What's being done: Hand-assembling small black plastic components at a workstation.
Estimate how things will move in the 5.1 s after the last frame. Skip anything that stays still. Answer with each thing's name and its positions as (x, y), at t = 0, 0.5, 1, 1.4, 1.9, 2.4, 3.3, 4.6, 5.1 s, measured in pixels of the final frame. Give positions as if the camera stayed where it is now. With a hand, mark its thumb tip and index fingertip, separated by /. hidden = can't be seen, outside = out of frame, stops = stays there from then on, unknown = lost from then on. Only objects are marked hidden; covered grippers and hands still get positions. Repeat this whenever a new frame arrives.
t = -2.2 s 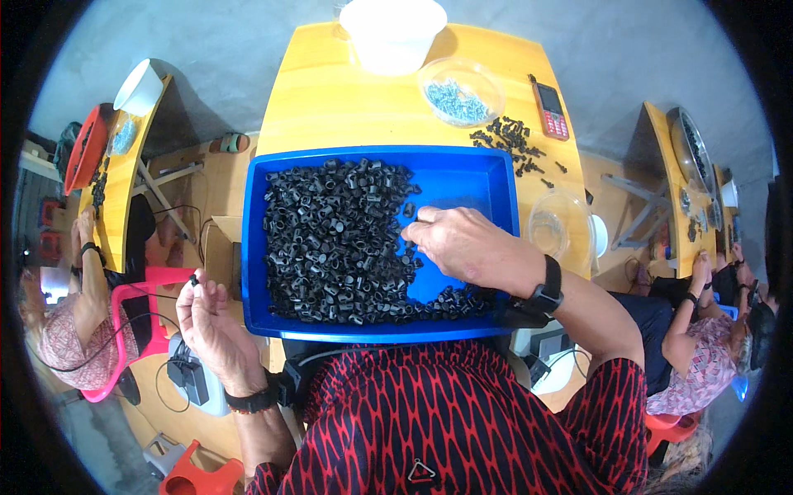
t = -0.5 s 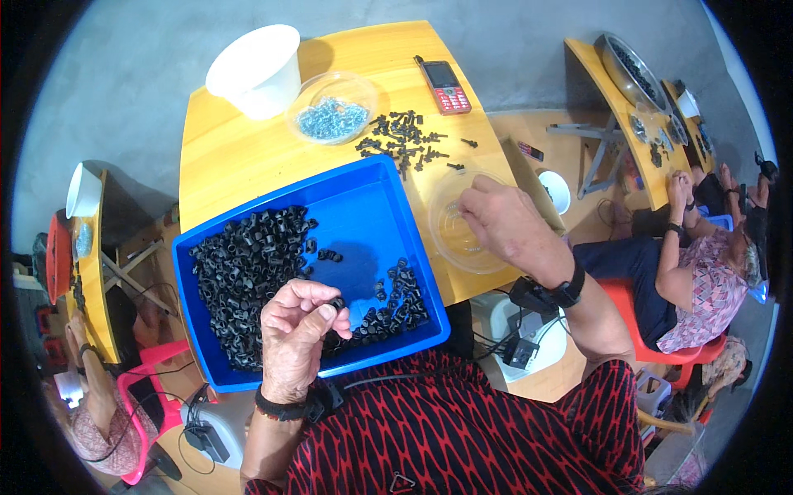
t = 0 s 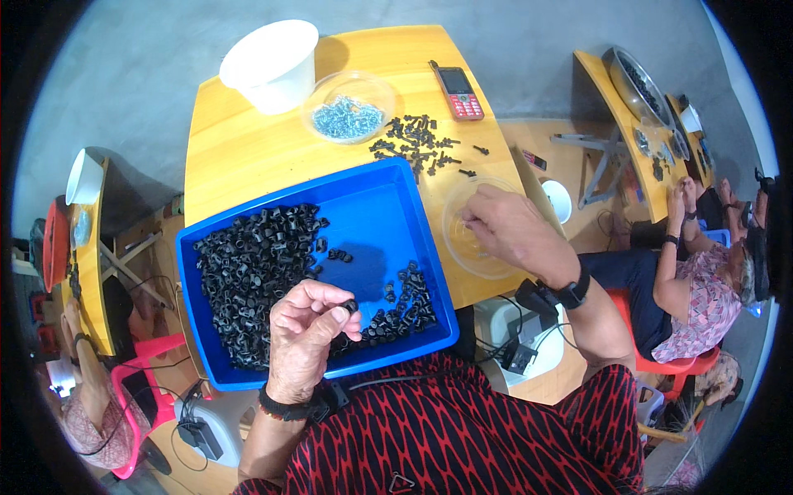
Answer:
black plastic housing: (349, 306) (349, 303) (350, 302) (350, 293) (351, 293) (345, 295) (312, 308) (315, 313) (310, 309)
small metal spring: hidden (465, 225) (447, 230) (397, 268) (350, 290) hidden hidden hidden hidden
black plastic plunger: hidden hidden hidden hidden hidden hidden (349, 266) hidden (310, 300)
left hand: (344, 307)/(343, 298) (343, 305)/(344, 295) (344, 304)/(345, 294) (344, 296)/(344, 286) (346, 299)/(344, 291) (346, 297)/(343, 287) (310, 313)/(308, 297) stops
right hand: (477, 223)/(475, 216) (467, 230)/(465, 221) (458, 229)/(446, 218) (404, 266)/(400, 258) (365, 289)/(360, 281) (367, 299)/(350, 291) (354, 269)/(357, 261) (324, 309)/(316, 302) (323, 297)/(315, 288)

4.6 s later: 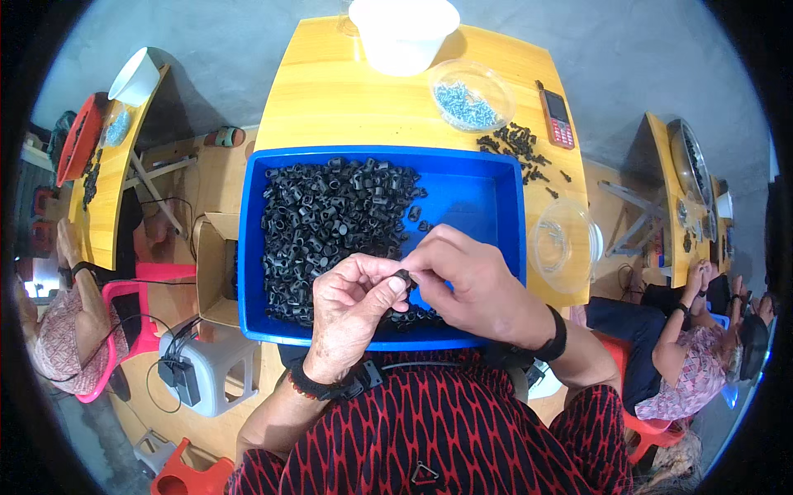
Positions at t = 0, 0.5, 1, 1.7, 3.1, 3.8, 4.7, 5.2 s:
right hand: (419, 276)/(416, 266) (423, 263)/(422, 252) (421, 273)/(409, 258) (422, 275)/(409, 262) (429, 268)/(421, 269) (427, 275)/(426, 268) (423, 268)/(419, 263) (416, 281)/(413, 243)

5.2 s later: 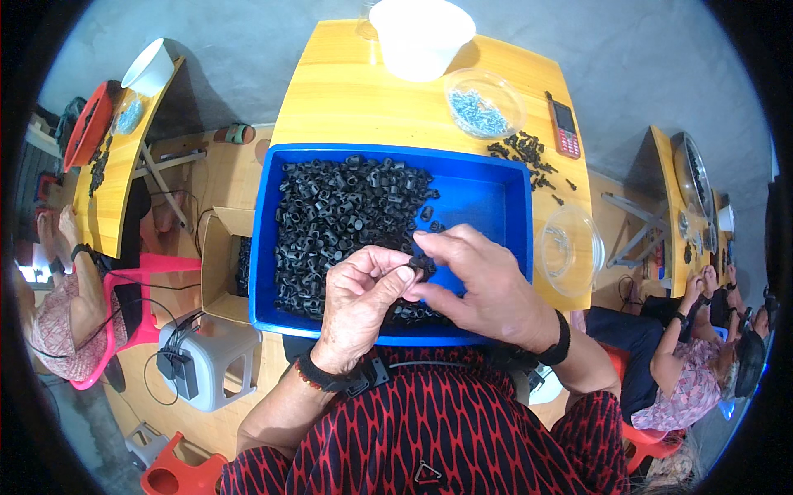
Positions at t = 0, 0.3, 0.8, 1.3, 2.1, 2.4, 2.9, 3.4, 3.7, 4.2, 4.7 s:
black plastic housing: (414, 267) (417, 269) (417, 270) (420, 269) (232, 288) (178, 287) (209, 272) hidden hidden hidden hidden
black plastic housing: hidden hidden hidden hidden hidden hidden hidden (405, 258) (414, 261) (412, 287) (418, 299)
left hand: (407, 269)/(408, 260) (412, 274)/(412, 265) (415, 280)/(417, 277) (416, 276)/(415, 274) (224, 298)/(233, 296) (176, 295)/(185, 285) (207, 274)/(213, 273) (214, 267)/(220, 266) (188, 272)/(188, 263) (351, 304)/(348, 283) (423, 305)/(421, 286)
right hand: (427, 280)/(426, 243) (413, 291)/(434, 271) (413, 292)/(435, 275) (420, 285)/(430, 253) (412, 303)/(406, 263) (401, 279)/(405, 247) (443, 246)/(442, 234) (412, 269)/(406, 253) (422, 268)/(425, 254) (416, 301)/(419, 282) (432, 313)/(424, 307)

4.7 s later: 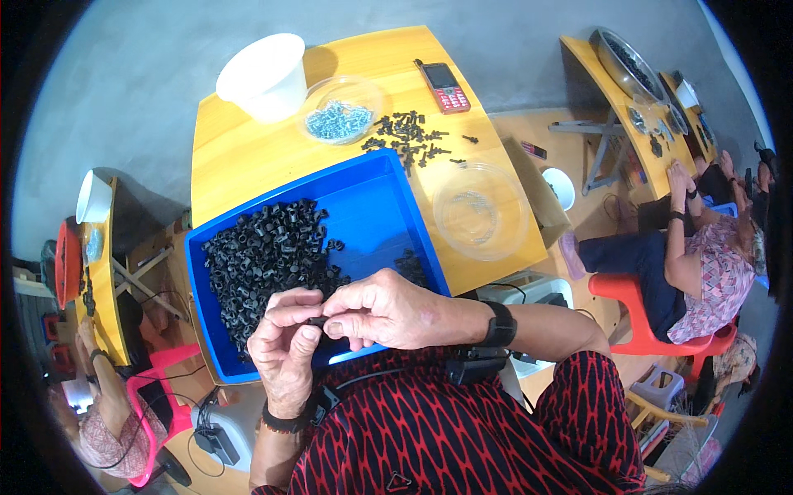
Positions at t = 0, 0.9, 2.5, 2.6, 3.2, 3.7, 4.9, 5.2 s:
black plastic housing: (316, 322) (323, 304) (337, 302) (336, 302) (314, 294) (283, 298) (319, 297) (317, 298)
black plastic plunger: hidden hidden hidden hidden hidden (353, 278) (315, 291) (312, 294)
left hand: (319, 326)/(314, 310) (326, 308)/(312, 300) (335, 311)/(331, 298) (334, 310)/(331, 298) (315, 302)/(310, 291) (286, 305)/(279, 295) (320, 302)/(316, 294) (323, 302)/(316, 296)
right hand: (334, 331)/(331, 326) (468, 204)/(467, 199) (343, 300)/(338, 291) (343, 300)/(338, 291) (355, 251)/(343, 241) (358, 285)/(360, 270) (321, 286)/(315, 284) (320, 291)/(315, 287)

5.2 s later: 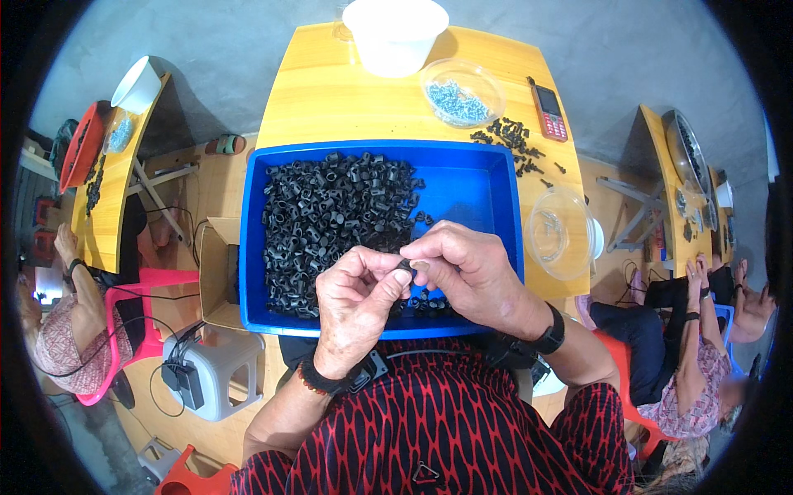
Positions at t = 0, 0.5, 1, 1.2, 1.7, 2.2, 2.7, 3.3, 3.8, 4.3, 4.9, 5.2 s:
black plastic housing: (405, 267) (403, 265) (402, 263) (407, 265) (408, 268) (413, 265) (200, 279) (191, 266) hidden hidden hidden hidden
black plastic housing: hidden hidden hidden hidden hidden hidden hidden hidden (423, 264) (424, 294) (428, 277) (433, 282)
left hand: (405, 273)/(398, 264) (402, 270)/(399, 263) (394, 267)/(394, 263) (400, 269)/(398, 265) (405, 279)/(406, 273) (408, 274)/(406, 273) (201, 292)/(202, 280) (190, 274)/(195, 269) (181, 279)/(177, 260) (420, 302)/(416, 288) (430, 285)/(420, 264) (434, 291)/(429, 274)
right hand: (418, 260)/(413, 255) (416, 263)/(408, 255) (416, 282)/(411, 244) (410, 293)/(409, 254) (409, 288)/(427, 269) (412, 287)/(417, 258) (408, 303)/(408, 295) (420, 260)/(422, 254) (438, 269)/(432, 255) (439, 301)/(438, 286) (564, 230)/(563, 225) (547, 235)/(549, 232)

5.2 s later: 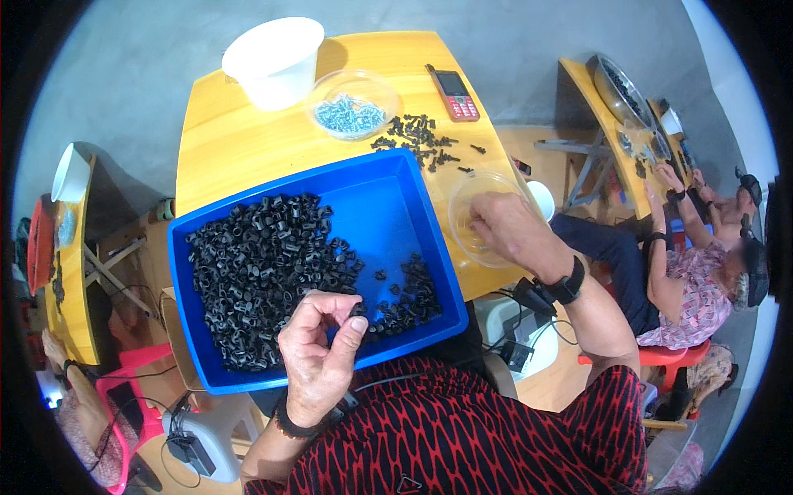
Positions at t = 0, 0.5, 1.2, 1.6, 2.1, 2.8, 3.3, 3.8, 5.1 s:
black plastic housing: (358, 311) (361, 313) (362, 318) (362, 312) (360, 310) (355, 304) (355, 307) (308, 301) (323, 297)
small metal spring: hidden (484, 212) (480, 223) (454, 238) (402, 258) (362, 291) hidden hidden hidden
black plastic plunger: hidden hidden hidden hidden hidden hidden hidden (376, 278) (322, 290)
left hand: (362, 318)/(352, 303) (364, 321)/(357, 307) (364, 326)/(359, 313) (363, 320)/(358, 307) (362, 319)/(357, 304) (358, 314)/(353, 298) (354, 313)/(349, 299) (313, 310)/(298, 296) (325, 306)/(319, 295)
right hand: (479, 222)/(481, 218) (495, 211)/(490, 209) (489, 221)/(478, 220) (467, 232)/(448, 221) (413, 257)/(398, 247) (376, 287)/(365, 282) (368, 303)/(356, 299) (376, 273)/(359, 263) (336, 292)/(325, 281)

